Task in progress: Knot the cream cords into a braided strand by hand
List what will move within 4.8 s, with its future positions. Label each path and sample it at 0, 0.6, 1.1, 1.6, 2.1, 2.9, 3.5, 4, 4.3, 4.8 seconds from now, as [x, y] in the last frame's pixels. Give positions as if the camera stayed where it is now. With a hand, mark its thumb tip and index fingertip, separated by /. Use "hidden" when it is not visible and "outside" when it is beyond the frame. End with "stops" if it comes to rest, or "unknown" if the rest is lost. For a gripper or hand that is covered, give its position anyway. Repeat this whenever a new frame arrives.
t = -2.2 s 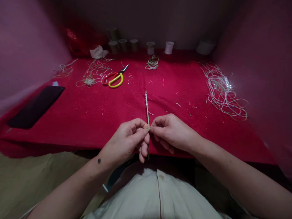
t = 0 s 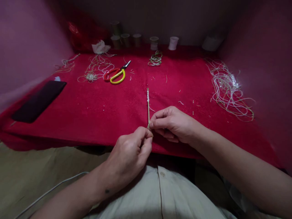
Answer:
left hand: [150, 140]/[152, 143] [146, 126]/[145, 121] [152, 128]/[150, 129] [155, 125]/[150, 130] [154, 124]/[149, 130] [155, 126]/[149, 132] [154, 127]/[149, 132] [154, 128]/[150, 134] [150, 129]/[150, 134] [146, 129]/[146, 129]
right hand: [151, 127]/[154, 130] [150, 127]/[155, 130] [151, 128]/[156, 131] [160, 128]/[161, 134] [159, 177]/[163, 186] [177, 129]/[179, 136] [153, 126]/[156, 130] [151, 131]/[158, 129] [152, 128]/[157, 129] [153, 129]/[156, 129]

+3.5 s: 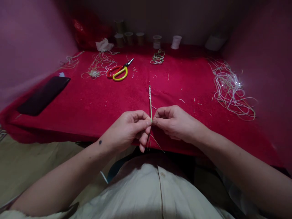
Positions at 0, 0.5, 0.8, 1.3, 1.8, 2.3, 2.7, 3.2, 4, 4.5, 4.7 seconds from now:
left hand: [155, 122]/[150, 127] [155, 123]/[151, 129] [151, 124]/[150, 129] [146, 124]/[147, 124] [147, 131]/[144, 137] [156, 135]/[155, 142] [161, 145]/[162, 150] [157, 124]/[152, 124] [156, 123]/[152, 127] [155, 123]/[151, 125] [156, 122]/[151, 123]
right hand: [153, 122]/[156, 125] [152, 126]/[159, 124] [153, 124]/[157, 124] [154, 124]/[157, 125] [154, 124]/[158, 124] [153, 124]/[157, 125] [154, 125]/[158, 126] [154, 124]/[159, 125] [159, 126]/[162, 132] [163, 157]/[160, 163] [163, 154]/[163, 163]

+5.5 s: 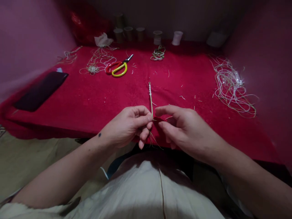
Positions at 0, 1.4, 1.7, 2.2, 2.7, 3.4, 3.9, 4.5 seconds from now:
left hand: [156, 118]/[151, 123] [150, 119]/[149, 125] [152, 121]/[150, 127] [150, 120]/[149, 125] [156, 140]/[157, 144] [141, 135]/[142, 139] [156, 123]/[155, 122] [155, 120]/[151, 126]
right hand: [163, 121]/[155, 121] [152, 121]/[155, 123] [153, 121]/[156, 123] [153, 121]/[155, 124] [154, 121]/[155, 124] [154, 121]/[157, 123] [151, 120]/[159, 124] [158, 122]/[162, 128]

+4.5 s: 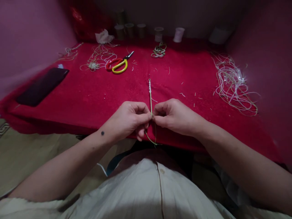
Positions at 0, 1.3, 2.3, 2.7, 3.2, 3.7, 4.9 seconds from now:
left hand: [154, 117]/[150, 122] [155, 118]/[150, 120] [149, 122]/[146, 126] [155, 134]/[153, 138] [151, 117]/[150, 120] [154, 118]/[150, 122] [152, 117]/[149, 120]
right hand: [157, 119]/[160, 124] [149, 118]/[155, 119] [152, 120]/[156, 121] [151, 119]/[155, 121] [151, 118]/[155, 120] [154, 119]/[158, 123] [162, 122]/[164, 128]

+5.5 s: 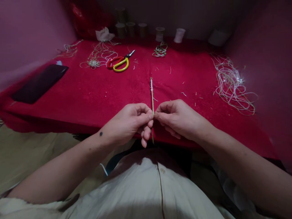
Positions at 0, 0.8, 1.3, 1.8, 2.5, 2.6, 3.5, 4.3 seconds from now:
left hand: [156, 117]/[153, 121] [153, 119]/[152, 119] [152, 127]/[153, 130] [159, 147]/[155, 156] [156, 119]/[156, 118] [156, 118]/[156, 118] [158, 113]/[154, 116] [160, 115]/[154, 120]
right hand: [154, 117]/[158, 123] [153, 119]/[162, 119] [156, 118]/[160, 121] [155, 118]/[158, 122] [157, 118]/[161, 121] [157, 118]/[161, 121] [157, 145]/[158, 155] [159, 120]/[156, 124]

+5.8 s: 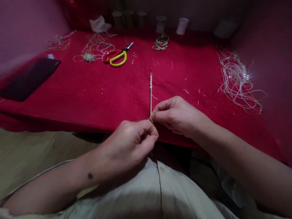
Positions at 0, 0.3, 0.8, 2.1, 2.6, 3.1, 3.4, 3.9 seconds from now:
left hand: [154, 137]/[154, 144] [158, 138]/[156, 143] [153, 117]/[153, 120] [160, 118]/[157, 119] [164, 115]/[157, 117] [160, 118]/[154, 123] [157, 118]/[154, 122] [151, 118]/[148, 124]
right hand: [152, 119]/[155, 122] [152, 120]/[156, 122] [148, 119]/[157, 121] [159, 152]/[156, 156] [166, 122]/[162, 115] [155, 119]/[162, 121] [153, 119]/[160, 121] [158, 120]/[156, 122]

